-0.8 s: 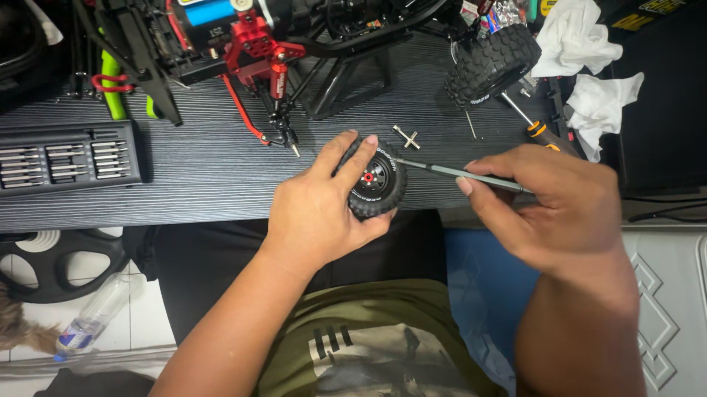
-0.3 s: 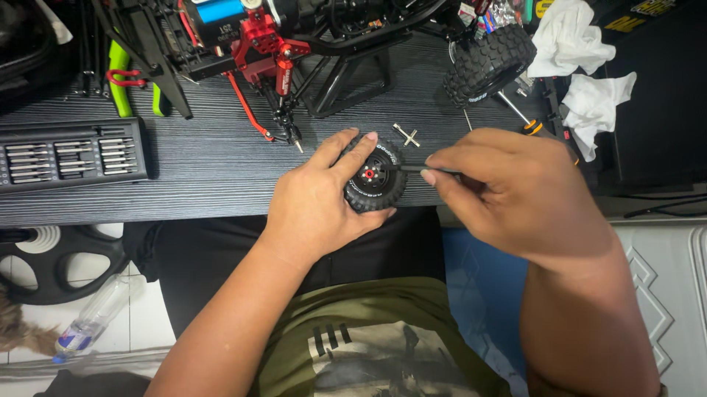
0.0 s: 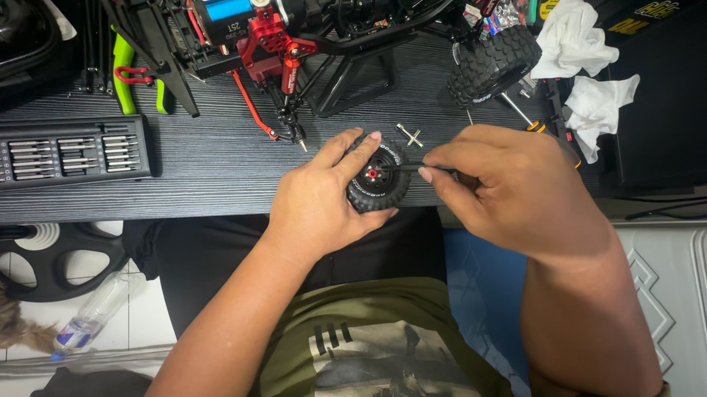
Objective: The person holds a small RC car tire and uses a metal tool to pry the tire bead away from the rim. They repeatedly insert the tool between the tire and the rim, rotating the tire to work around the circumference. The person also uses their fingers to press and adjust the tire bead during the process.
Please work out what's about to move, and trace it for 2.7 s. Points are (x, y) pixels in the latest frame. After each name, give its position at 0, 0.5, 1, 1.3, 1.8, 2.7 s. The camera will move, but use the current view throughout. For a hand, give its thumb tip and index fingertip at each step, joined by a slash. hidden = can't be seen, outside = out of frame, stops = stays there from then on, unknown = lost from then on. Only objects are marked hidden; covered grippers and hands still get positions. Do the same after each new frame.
slim gray metal pry tool: (442, 169) (438, 167) (438, 166) (385, 151) hidden hidden
right hand: (427, 173)/(430, 162) (421, 172)/(423, 160) (417, 170)/(419, 159) (398, 169)/(417, 160) (380, 160)/(417, 143) (412, 163)/(393, 155)

